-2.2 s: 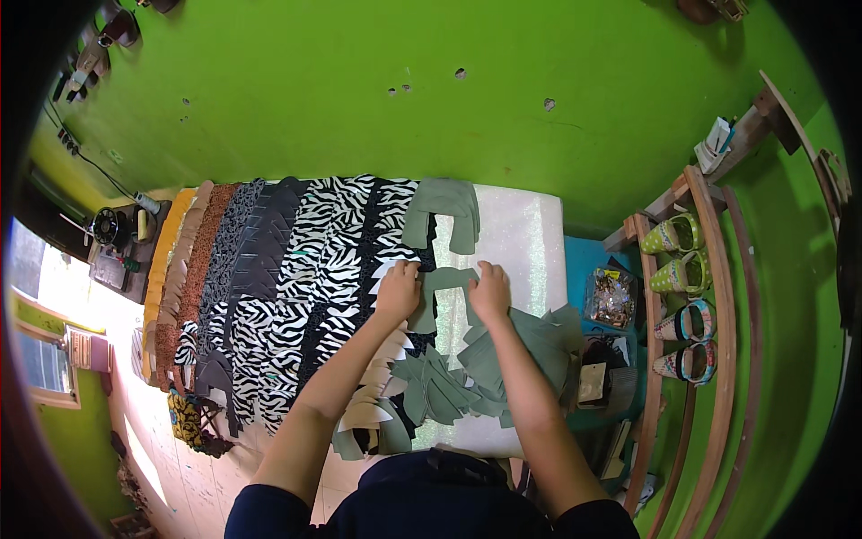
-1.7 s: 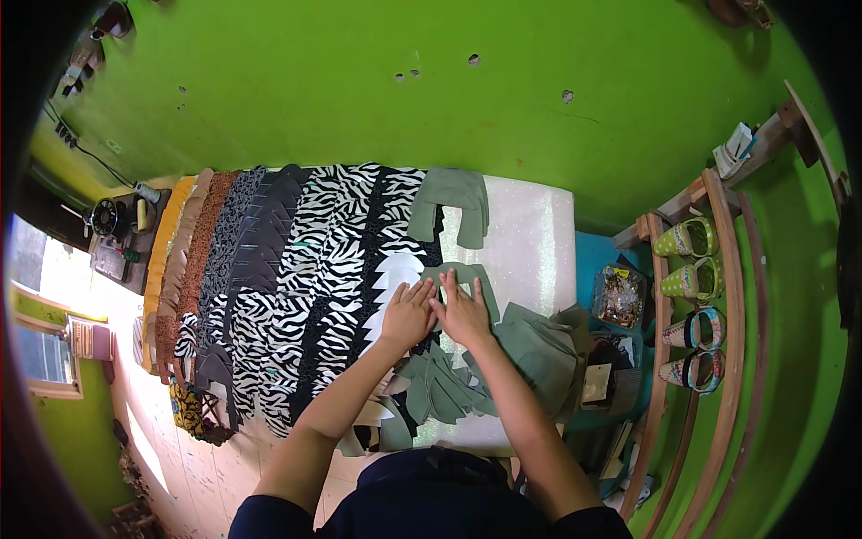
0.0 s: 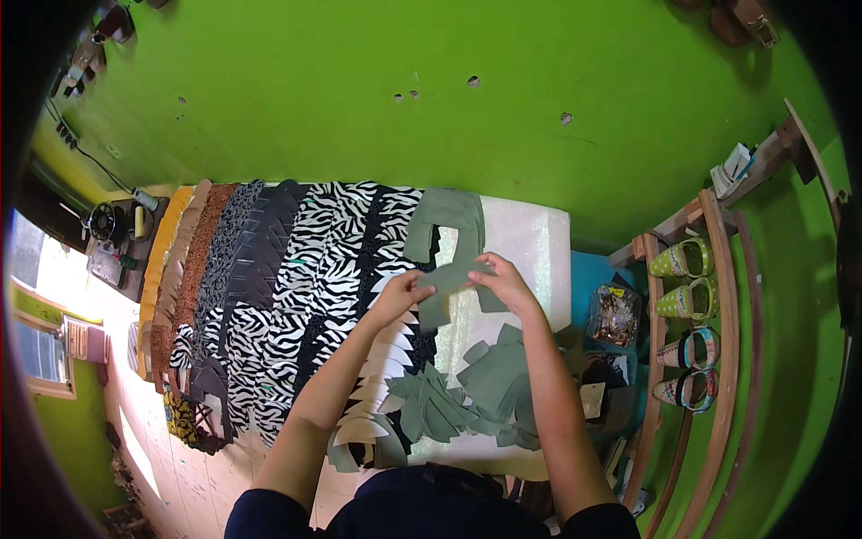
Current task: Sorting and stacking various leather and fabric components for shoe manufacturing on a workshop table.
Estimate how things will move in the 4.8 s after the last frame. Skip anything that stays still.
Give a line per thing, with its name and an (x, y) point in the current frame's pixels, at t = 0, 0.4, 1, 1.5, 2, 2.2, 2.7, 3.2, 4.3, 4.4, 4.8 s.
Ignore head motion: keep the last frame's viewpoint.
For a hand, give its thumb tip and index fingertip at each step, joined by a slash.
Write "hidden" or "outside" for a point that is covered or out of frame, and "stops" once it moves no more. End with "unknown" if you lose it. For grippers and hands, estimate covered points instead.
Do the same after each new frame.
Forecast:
green U-shaped leather piece: (451, 276) (449, 224) stops
green U-shaped leather piece: hidden hidden hidden hidden (529, 351) (530, 360) (489, 377) (448, 301) (447, 290) stops
curved green leather strap piece: hidden hidden hidden hidden hidden hidden hidden hidden (435, 389) (436, 386) (444, 351)
left hand: (433, 296)/(432, 286) (419, 227)/(414, 223) (412, 230)/(404, 221) (475, 310)/(474, 302) (508, 366)/(514, 340) (505, 375)/(505, 359) (460, 377)/(456, 370) (414, 314)/(407, 311) (426, 387)/(425, 382) (429, 383)/(427, 379) (431, 360)/(434, 359)
right hand: (469, 277)/(471, 272) (462, 239)/(472, 243) (485, 244)/(487, 243) (535, 306)/(535, 301) (541, 380)/(547, 366) (548, 388)/(554, 373) (518, 378)/(520, 369) (476, 311)/(476, 308) (436, 393)/(436, 387) (446, 374)/(447, 368) (464, 352)/(463, 340)

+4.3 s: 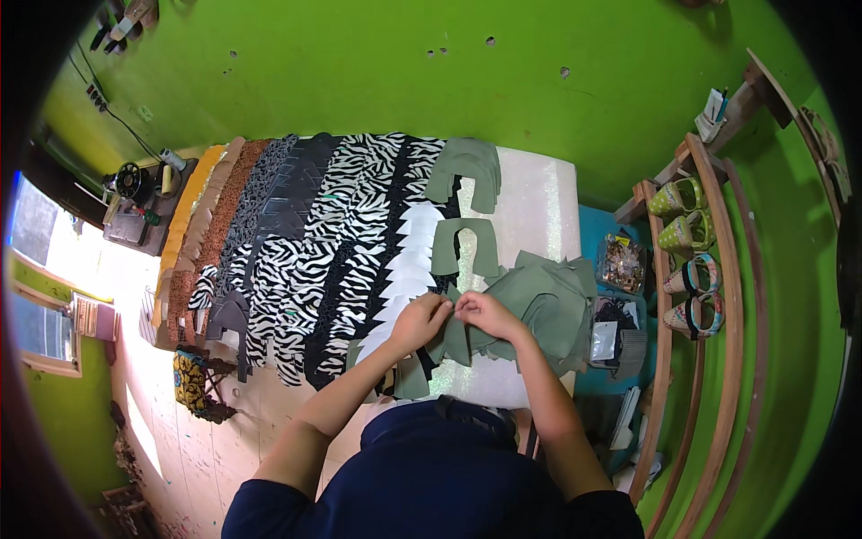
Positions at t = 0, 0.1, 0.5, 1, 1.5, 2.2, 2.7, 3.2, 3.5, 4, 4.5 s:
green U-shaped leather piece: (466, 225) (466, 225) (466, 225) (466, 225) (466, 225) (466, 225) (466, 225) (466, 225) (467, 225) (461, 228) (462, 191)
curved green leather strap piece: (454, 313) (455, 309) (463, 275) (463, 234) (460, 233) (464, 231) (464, 231) (464, 231) (467, 231) (461, 231) (462, 196)
left hand: (446, 308)/(445, 305) (449, 304)/(447, 304) (451, 282)/(453, 283) (447, 236)/(439, 246) (444, 236)/(434, 239) (445, 261)/(443, 239) (443, 258)/(443, 240) (444, 257)/(444, 240) (444, 256)/(444, 240) (449, 228)/(443, 207) (445, 202)/(447, 211)
right hand: (455, 317)/(455, 312) (465, 296)/(465, 292) (482, 275)/(480, 266) (481, 235)/(485, 233) (478, 232)/(482, 232) (452, 259)/(450, 224) (483, 251)/(484, 226) (482, 254)/(489, 222) (483, 234)/(492, 215) (471, 234)/(470, 227) (478, 204)/(477, 203)

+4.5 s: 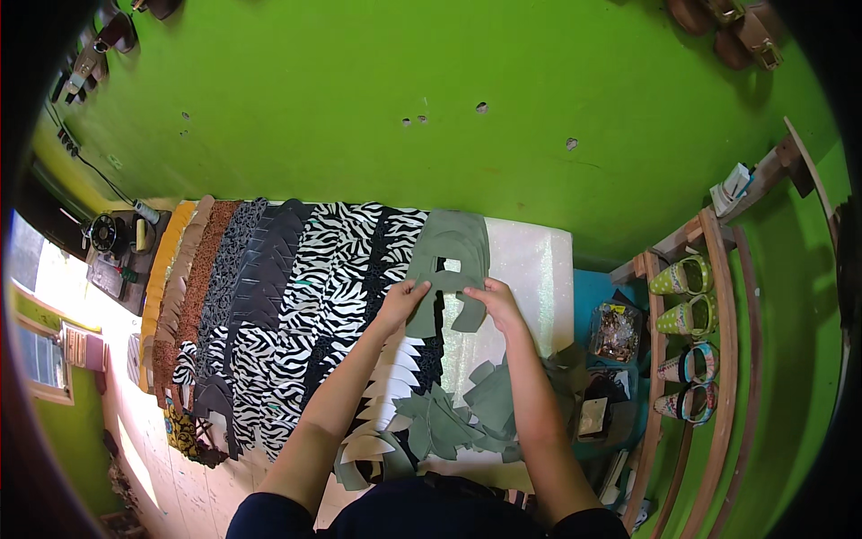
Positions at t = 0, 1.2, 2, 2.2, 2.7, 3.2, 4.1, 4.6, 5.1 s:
green U-shaped leather piece: (448, 280) (449, 256) stops
curved green leather strap piece: (448, 284) (449, 260) stops
green U-shaped leather piece: hidden hidden (526, 394) (526, 418) (523, 404) (509, 413) (445, 327) stops
curved green leather strap piece: hidden hidden hidden hidden hidden hidden hidden (428, 391) (441, 402)
left hand: (430, 287)/(432, 294) (461, 326)/(453, 326) (498, 406)/(500, 388) (506, 433)/(510, 413) (483, 447)/(483, 431) (499, 414)/(491, 394) (419, 330)/(416, 320) (421, 369)/(425, 359) (441, 395)/(445, 389)
right hand: (466, 288)/(465, 284) (512, 317)/(512, 310) (545, 404)/(550, 395) (547, 422)/(552, 414) (551, 407)/(550, 398) (505, 394)/(499, 389) (467, 337)/(465, 326) (440, 391)/(435, 387) (450, 390)/(446, 386)

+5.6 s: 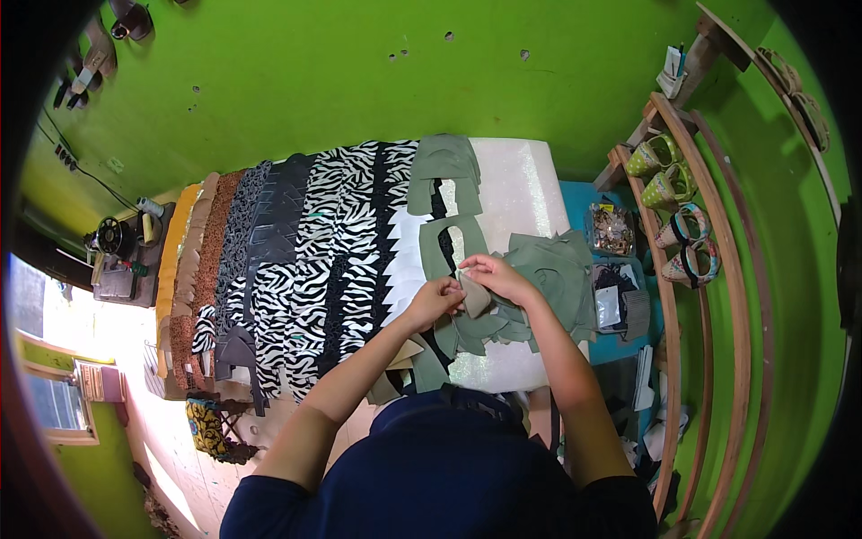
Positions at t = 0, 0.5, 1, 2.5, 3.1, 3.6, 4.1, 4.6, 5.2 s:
green U-shaped leather piece: (448, 221) (448, 221) (448, 221) (448, 221) (448, 221) (448, 221) (453, 220) (443, 181) (444, 180)
curved green leather strap piece: (471, 294) (466, 297) (462, 277) (437, 234) (447, 232) (447, 232) (455, 228) (445, 188) (444, 184)
left hand: (466, 293)/(467, 291) (460, 287)/(459, 282) (447, 279)/(448, 276) (432, 244)/(421, 234) (435, 248)/(425, 236) (435, 247)/(423, 235) (445, 236)/(436, 233) (428, 195)/(419, 192) (447, 228)/(444, 222)
right hand: (468, 273)/(462, 270) (472, 284)/(472, 284) (481, 279)/(479, 270) (442, 251)/(444, 222) (453, 255)/(465, 221) (464, 235)/(462, 216) (467, 224)/(466, 218) (460, 190)/(465, 180) (491, 204)/(489, 201)

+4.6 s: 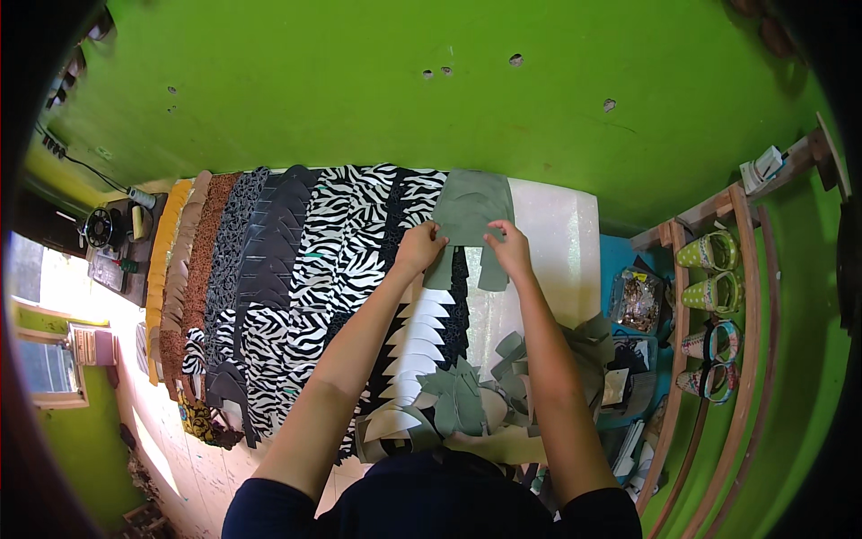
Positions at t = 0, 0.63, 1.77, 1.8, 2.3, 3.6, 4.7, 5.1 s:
green U-shaped leather piece: hidden hidden (509, 320) (505, 315) (460, 294) stops
curved green leather strap piece: hidden hidden hidden hidden hidden (475, 371) (467, 320) (456, 296)
left hand: (445, 241)/(434, 234) (462, 291)/(460, 283) (484, 334)/(474, 320) (475, 328)/(466, 314) (426, 300)/(421, 293) (472, 367)/(470, 362) (446, 318)/(447, 331) (434, 300)/(425, 303)
right hand: (483, 238)/(490, 224) (517, 269)/(516, 263) (536, 325)/(535, 314) (533, 322)/(532, 311) (491, 302)/(489, 290) (475, 355)/(476, 352) (488, 321)/(484, 311) (480, 295)/(483, 292)

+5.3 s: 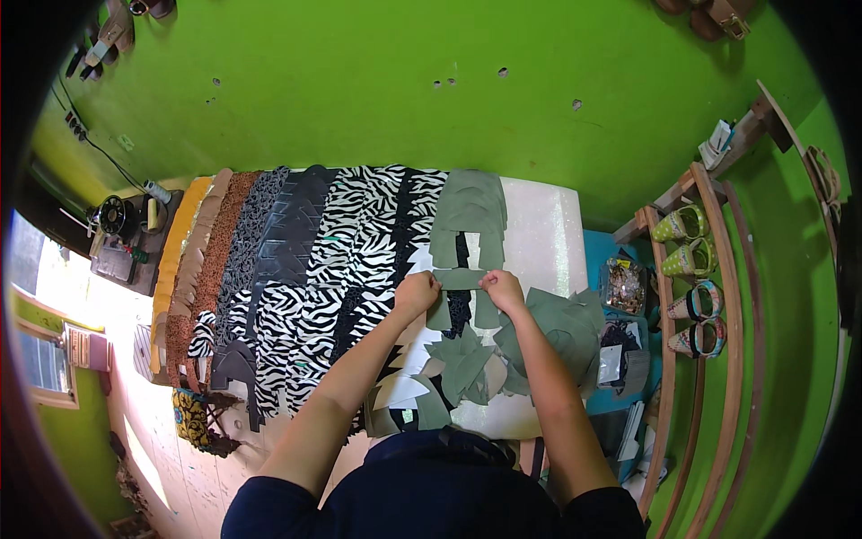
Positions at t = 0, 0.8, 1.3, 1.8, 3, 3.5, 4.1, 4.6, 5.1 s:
green U-shaped leather piece: (459, 272) (459, 272) (459, 272) (462, 278) (463, 233) stops
curved green leather strap piece: (459, 280) (459, 281) (457, 282) (462, 283) (463, 239) stops
green U-shaped leather piece: hidden hidden hidden hidden hidden hidden (544, 311) (549, 317) (535, 351)
left hand: (440, 284)/(431, 286) (438, 287)/(427, 287) (438, 286)/(427, 285) (442, 283)/(437, 269) (441, 243)/(436, 227) (476, 283)/(477, 274) (522, 315)/(511, 312) (524, 339)/(518, 331) (528, 365)/(523, 352)
right hand: (480, 282)/(483, 282) (447, 311)/(455, 279) (476, 290)/(481, 269) (481, 283)/(478, 273) (484, 242)/(498, 227) (521, 277)/(520, 273) (566, 324)/(566, 315) (577, 328)/(576, 318) (555, 355)/(553, 351)

